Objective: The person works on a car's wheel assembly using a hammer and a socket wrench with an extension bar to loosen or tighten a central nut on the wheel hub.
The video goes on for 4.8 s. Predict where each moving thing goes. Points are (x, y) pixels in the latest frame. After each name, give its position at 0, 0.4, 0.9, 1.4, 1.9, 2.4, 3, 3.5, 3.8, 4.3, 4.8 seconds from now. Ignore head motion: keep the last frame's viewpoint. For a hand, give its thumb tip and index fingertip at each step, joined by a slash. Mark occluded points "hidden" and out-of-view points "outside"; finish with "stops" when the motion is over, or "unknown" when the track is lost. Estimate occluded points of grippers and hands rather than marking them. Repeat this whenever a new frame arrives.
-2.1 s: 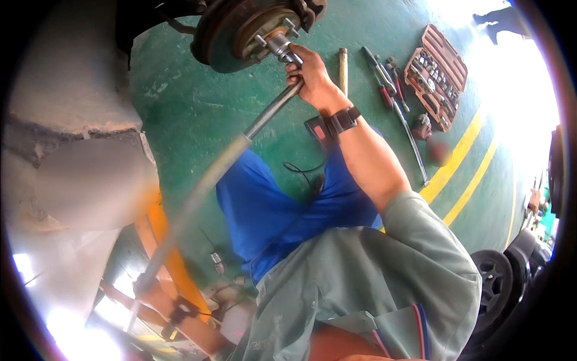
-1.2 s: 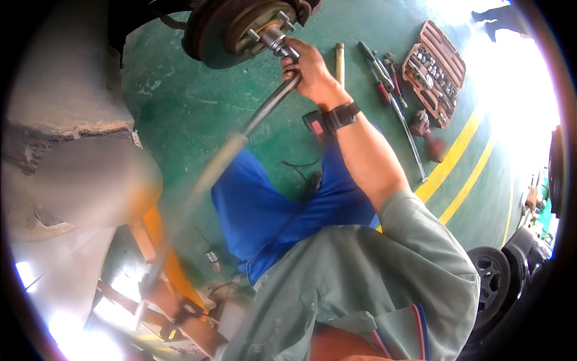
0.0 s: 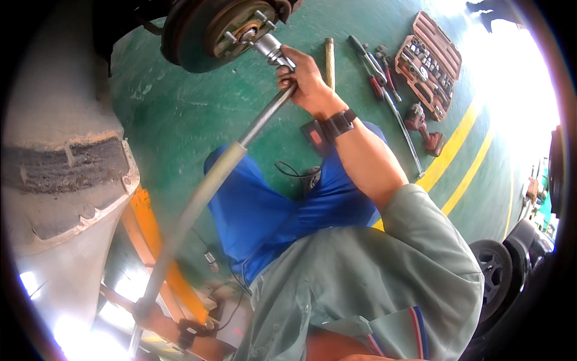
L-shaped socket wrench with long extension pipe: (206, 190) (190, 192) (160, 173) (145, 186) (143, 177) (147, 177) (106, 232) (118, 239) (120, 225) (130, 239) (123, 234)
left hand: (127, 300)/(126, 296) (125, 313)/(122, 310) (85, 351)/(82, 349) (64, 306)/(62, 303) (63, 310)/(61, 307) (66, 317)/(66, 314) unknown
right hand: (288, 47)/(281, 59) (276, 43)/(268, 56) (269, 43)/(259, 52) (268, 42)/(258, 54) (266, 38)/(259, 49) (267, 39)/(261, 46) (284, 33)/(280, 42) (288, 45)/(282, 49) (230, 120)/(223, 111) (154, 168)/(148, 190) (153, 168)/(155, 186)

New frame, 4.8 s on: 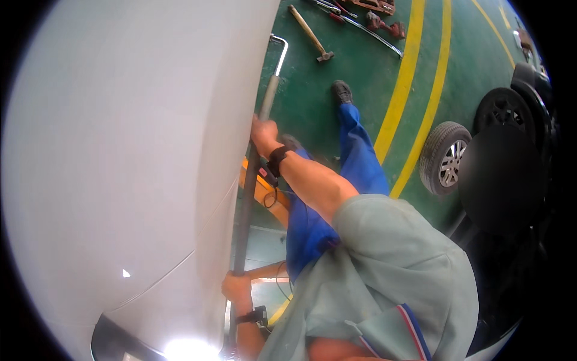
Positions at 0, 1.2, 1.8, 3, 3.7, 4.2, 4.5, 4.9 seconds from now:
L-shaped socket wrench with long extension pipe: (253, 158) (244, 226) (247, 209) (255, 195) (251, 181) (251, 176) (251, 172) (248, 162)
left hand: (244, 272)/(238, 274) (241, 322)/(234, 322) (244, 321)/(237, 320) (248, 294)/(247, 296) (253, 284)/(252, 285) (253, 268)/(251, 270) (252, 261)/(249, 263) (251, 257)/(248, 259)
right hand: (254, 114)/(256, 127) (232, 212)/(241, 215) (234, 221)/(239, 224) (243, 241)/(246, 238) (251, 191)/(257, 186) (251, 162)/(256, 159) (253, 171)/(260, 163) (253, 171)/(258, 166)

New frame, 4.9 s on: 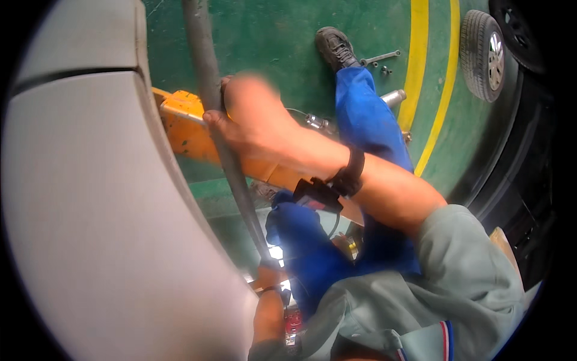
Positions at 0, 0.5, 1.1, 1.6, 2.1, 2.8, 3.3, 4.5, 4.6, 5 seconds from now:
L-shaped socket wrench with long extension pipe: (215, 113) (202, 82) (199, 74) (202, 68) (207, 72) (202, 102) (196, 113) (200, 40) (196, 33) (199, 36)
left hand: (275, 258)/(272, 261) (261, 241)/(260, 242) (261, 227)/(258, 230) (273, 252)/(267, 254) (280, 265)/(274, 269) (283, 295)/(276, 295) (287, 299)/(275, 297) (276, 287)/(270, 287) (268, 285)/(260, 285) (286, 318)/(279, 317)
right hand: (211, 118)/(223, 103) (215, 114)/(225, 93) (214, 114)/(221, 90) (196, 113)/(202, 105) (201, 122)/(204, 117) (247, 104)/(230, 94) outside unknown

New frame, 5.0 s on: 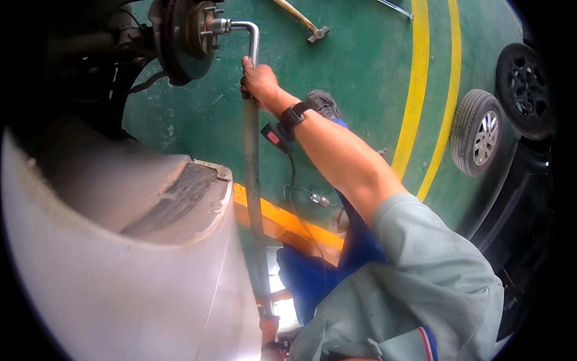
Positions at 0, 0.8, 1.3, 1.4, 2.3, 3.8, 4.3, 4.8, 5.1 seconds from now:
L-shaped socket wrench with long extension pipe: (252, 167) (258, 166) (258, 162) (250, 163) (262, 165) (252, 164) (252, 155) (252, 148) (251, 146)
left hand: (277, 315)/(273, 315) (283, 304)/(278, 304) (291, 306)/(286, 306) (277, 307)/(273, 306) (297, 311)/(293, 314) (273, 280)/(264, 284) (267, 274)/(263, 275) (262, 242)/(256, 248) (252, 253)/(253, 248)
right hand: (243, 58)/(245, 76) (245, 57)/(248, 75) (243, 57)/(247, 75) (241, 58)/(245, 77) (245, 56)/(247, 75) (241, 72)/(244, 88) (234, 8)/(234, 23) (218, 18)/(224, 32) (219, 17)/(230, 29)

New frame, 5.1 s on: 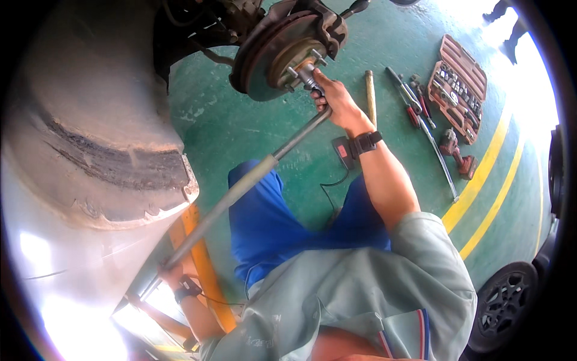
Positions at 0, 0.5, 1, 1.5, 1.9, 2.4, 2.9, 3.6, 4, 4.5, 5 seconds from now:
L-shaped socket wrench with long extension pipe: (235, 193) (238, 198) (223, 193) (227, 190) (263, 212) (239, 206) (226, 196) (207, 185) (201, 177) (209, 199) (211, 198)
left hand: (157, 263)/(161, 260) (151, 282)/(156, 284) (136, 270)/(141, 268) (141, 263)/(144, 261) (190, 300)/(192, 297) (126, 312)/(108, 306) (88, 317)/(76, 310) (74, 309)/(69, 302) (72, 298)/(71, 292) (87, 308)/(94, 299) (102, 311)/(93, 306)

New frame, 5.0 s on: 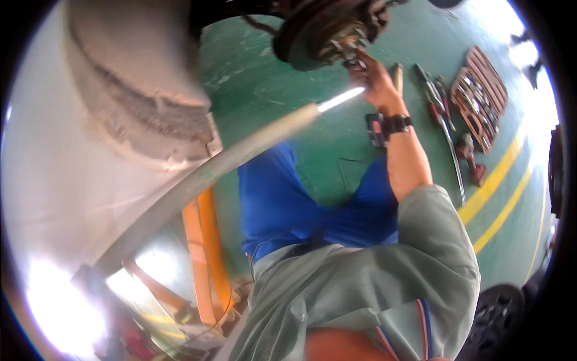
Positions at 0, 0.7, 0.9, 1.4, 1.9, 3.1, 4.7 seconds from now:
L-shaped socket wrench with long extension pipe: (241, 153) (260, 153) (255, 152) (250, 157) (251, 157) (257, 156) (266, 161)
left hand: (94, 273)/(85, 267) (111, 281)/(105, 275) (113, 280)/(111, 278) (117, 272)/(118, 273) (125, 265)/(126, 267) (169, 232)/(167, 219) (189, 281)/(184, 280)
right hand: (359, 50)/(353, 60) (366, 52)/(361, 64) (361, 51)/(358, 61) (364, 51)/(357, 60) (362, 49)/(358, 60) (357, 48)/(352, 66) (308, 113)/(306, 114)

